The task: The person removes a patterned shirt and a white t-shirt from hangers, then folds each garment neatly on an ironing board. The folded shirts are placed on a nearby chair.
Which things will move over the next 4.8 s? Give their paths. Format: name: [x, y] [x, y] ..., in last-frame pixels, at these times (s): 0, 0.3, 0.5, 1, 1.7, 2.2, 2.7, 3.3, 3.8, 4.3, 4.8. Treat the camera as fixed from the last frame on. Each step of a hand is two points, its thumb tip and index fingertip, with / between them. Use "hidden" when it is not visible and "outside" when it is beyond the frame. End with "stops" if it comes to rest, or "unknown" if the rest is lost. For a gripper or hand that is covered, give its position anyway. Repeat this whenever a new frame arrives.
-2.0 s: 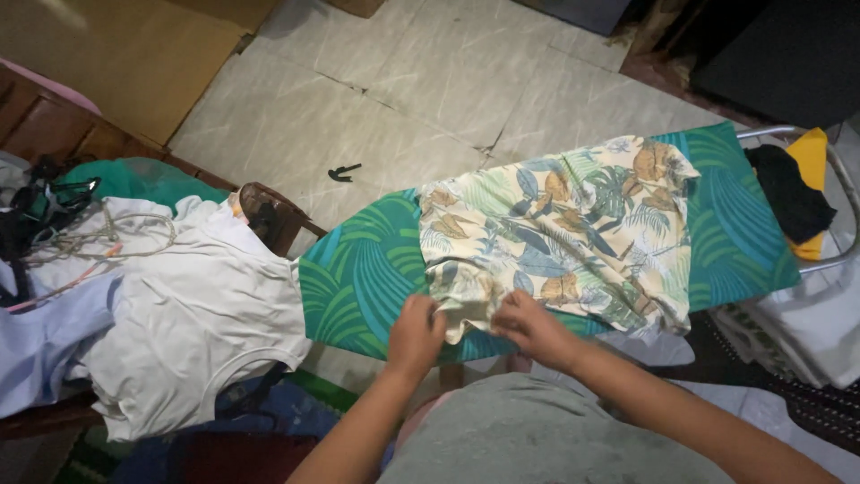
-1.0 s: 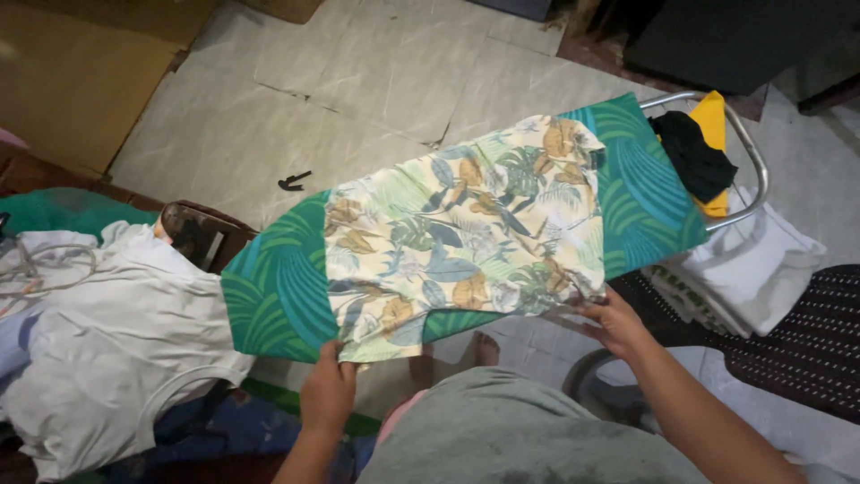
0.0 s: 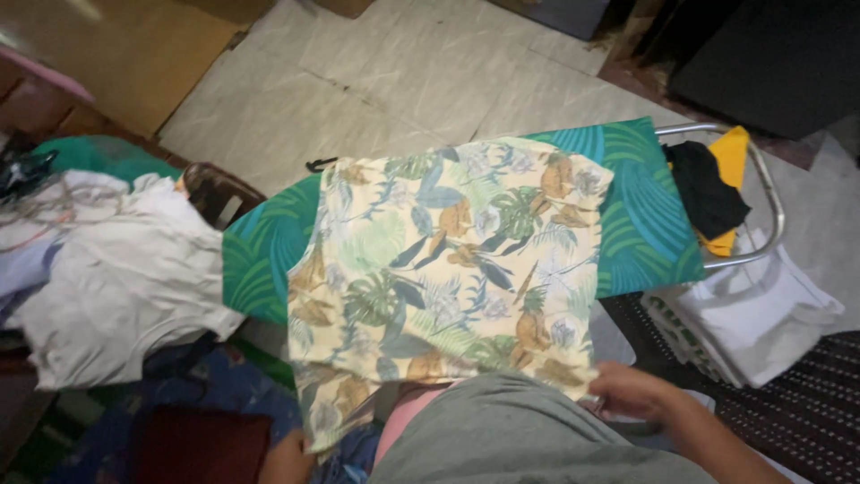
leaf-patterned cream shirt: [450, 276] [449, 247] [444, 212] [456, 202] [460, 202] [454, 204] [454, 205] [386, 20] [452, 209] [467, 223] [462, 216]
left hand: [309, 452]/[305, 441] [266, 299]/[269, 308] [252, 147]/[251, 162] [311, 218]/[302, 209] [330, 217]/[329, 214] [303, 206]/[311, 207] [297, 200]/[303, 207] [156, 70]/[159, 83] [304, 292]/[305, 297] [319, 316]/[316, 323] [337, 199]/[339, 186]
right hand: [592, 392]/[577, 383] [607, 316]/[596, 299] [612, 221]/[595, 217] [591, 251]/[590, 252] [582, 243]/[604, 219] [593, 249]/[577, 234] [585, 226]/[575, 223] outside [610, 247]/[614, 229] [616, 265]/[622, 251] [581, 205]/[569, 190]

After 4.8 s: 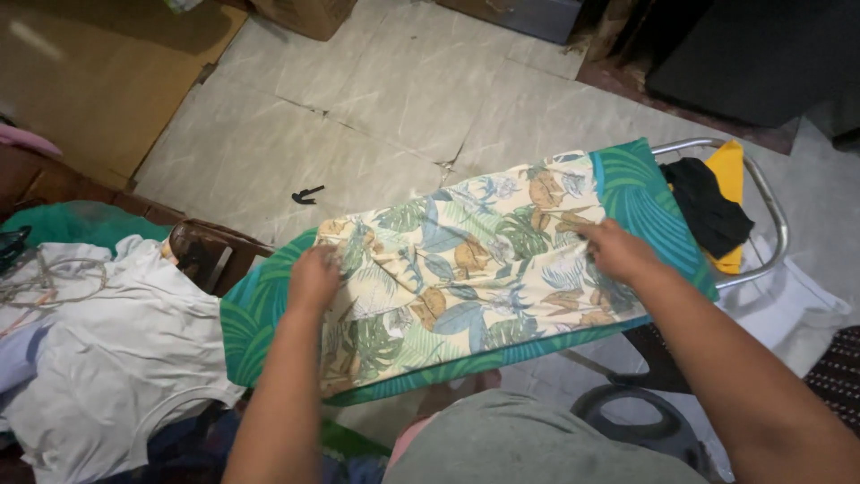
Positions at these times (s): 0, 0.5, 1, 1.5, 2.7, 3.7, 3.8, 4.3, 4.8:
leaf-patterned cream shirt: [470, 269] [474, 267] [470, 266] [469, 272] [458, 269] [484, 267] [486, 272] [461, 248] [471, 294]
left hand: [335, 263]/[336, 249] [352, 238]/[346, 230] [359, 239]/[355, 227] [350, 232]/[346, 220] [308, 304]/[310, 292] [372, 210]/[360, 223] [366, 206]/[360, 216] [310, 191]/[301, 160] [322, 328]/[313, 295]
right hand: [592, 247]/[577, 230] [592, 236]/[594, 229] [411, 254]/[404, 234] [419, 246]/[418, 238] [496, 259]/[484, 248] [576, 167]/[573, 141] [575, 163]/[575, 147] [607, 160]/[606, 155] [622, 257]/[622, 247]

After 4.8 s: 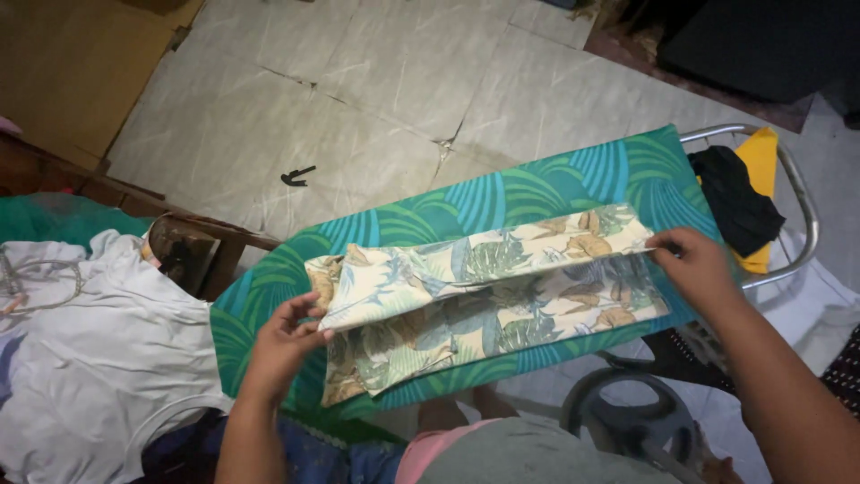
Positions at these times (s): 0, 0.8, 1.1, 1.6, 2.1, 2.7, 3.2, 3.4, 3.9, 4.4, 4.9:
left hand: [329, 335]/[317, 298] [360, 285]/[358, 272] [366, 263]/[360, 259] [358, 272]/[355, 265] [366, 273]/[363, 266] [358, 269]/[340, 249] [419, 310]/[398, 275] [419, 311]/[397, 271] [404, 302]/[385, 270] [396, 295]/[376, 262] [482, 322]/[470, 280]
right hand: [654, 255]/[654, 244] [497, 288]/[485, 269] [405, 286]/[410, 265] [427, 302]/[427, 286] [440, 290]/[425, 272] [449, 272]/[451, 259] [419, 290]/[412, 285] [417, 291]/[407, 279] [427, 307]/[424, 273] [629, 249]/[659, 225] [622, 266]/[642, 250]

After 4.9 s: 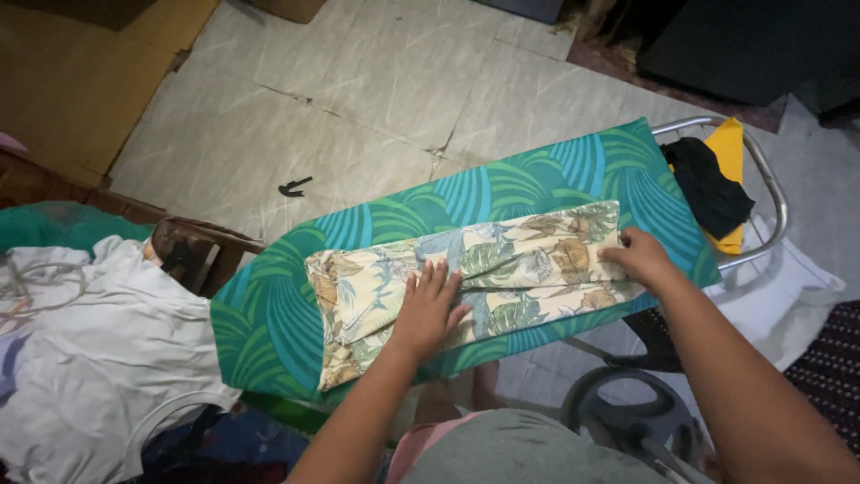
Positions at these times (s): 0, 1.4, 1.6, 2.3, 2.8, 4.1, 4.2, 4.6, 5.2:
leaf-patterned cream shirt: [477, 285] [392, 307] [386, 304] [426, 282] [593, 256] [842, 273] outside outside hidden
left hand: [467, 309]/[455, 270] [344, 318]/[334, 308] [340, 280]/[383, 281] [387, 293]/[387, 282] [558, 262]/[561, 217] [791, 292]/[818, 279] [797, 281]/[823, 270] [652, 216]/[674, 196] [343, 265]/[338, 242]
right hand: [601, 254]/[620, 239] [448, 293]/[450, 285] [419, 327]/[395, 290] [470, 303]/[493, 285] [608, 287]/[606, 266] [781, 324]/[818, 309] [792, 310]/[828, 291] [731, 253]/[759, 220] [467, 251]/[465, 213]

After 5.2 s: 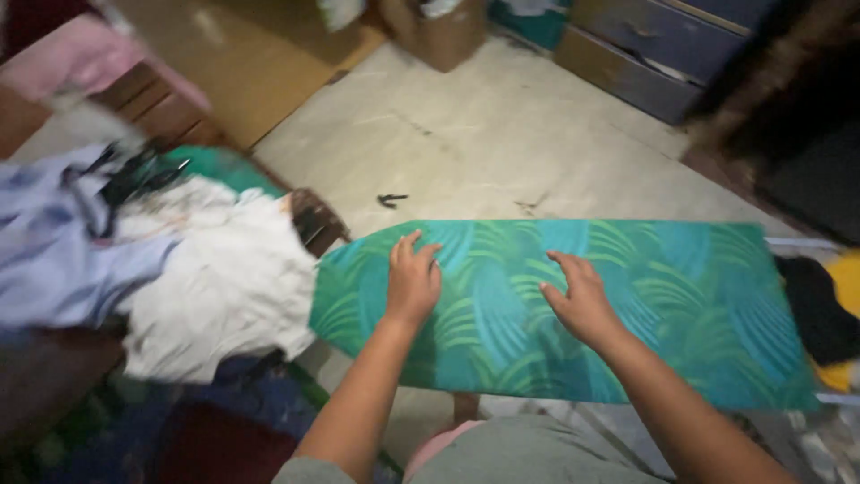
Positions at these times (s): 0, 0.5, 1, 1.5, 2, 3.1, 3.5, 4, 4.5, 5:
white t-shirt: [228, 289] [228, 289] [228, 289] [238, 296] [175, 291] [401, 219] [456, 217] [511, 255] [477, 292] [477, 292]
black plastic hanger: hidden [200, 369] [200, 369] [200, 369] [162, 318] [377, 135] [552, 141] [635, 70] [468, 129] [260, 242]
left hand: [433, 265]/[436, 244] [305, 319]/[301, 303] [221, 358]/[196, 355] [193, 373]/[192, 383] [94, 298]/[121, 289] [282, 162]/[249, 113] [307, 136]/[306, 130] [420, 229]/[431, 223] [432, 242]/[463, 243] [282, 283]/[284, 271]
right hand: [544, 287]/[552, 253] [419, 293]/[417, 261] [329, 307]/[322, 272] [316, 313]/[312, 281] [224, 312]/[195, 264] [403, 146]/[405, 148] [556, 168]/[552, 183] [657, 95]/[603, 112] [484, 141]/[460, 147] [241, 302]/[250, 288]

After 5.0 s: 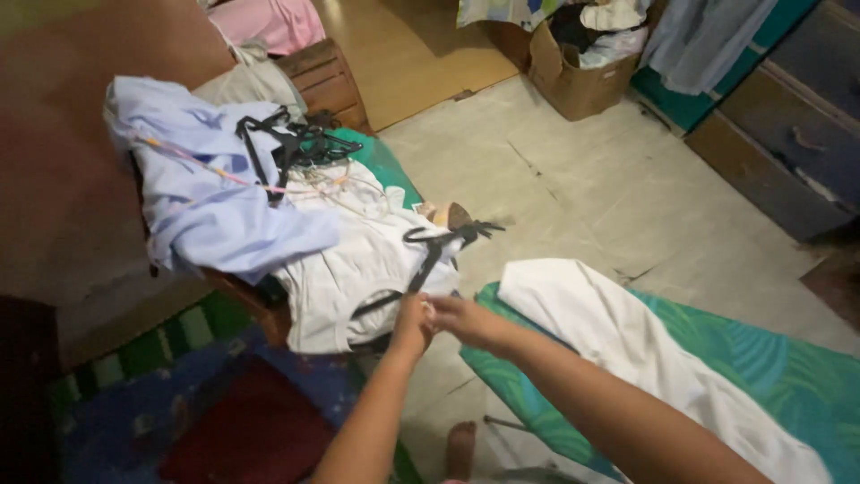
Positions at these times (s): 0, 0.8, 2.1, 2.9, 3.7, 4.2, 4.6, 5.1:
white t-shirt: [645, 363] [652, 368] [753, 349] [631, 341] [688, 347] [741, 364] [767, 358] [739, 388]
left hand: [429, 298]/[430, 285] [512, 301]/[514, 286] [625, 333]/[621, 336] [607, 388]/[600, 387] [692, 337]/[692, 310] [802, 294]/[799, 296] outside [811, 363]/[830, 349]
right hand: [429, 318]/[425, 301] [582, 343]/[578, 334] outside [663, 413]/[663, 411] [811, 355]/[792, 338] outside [764, 393]/[779, 365] [857, 406]/outside

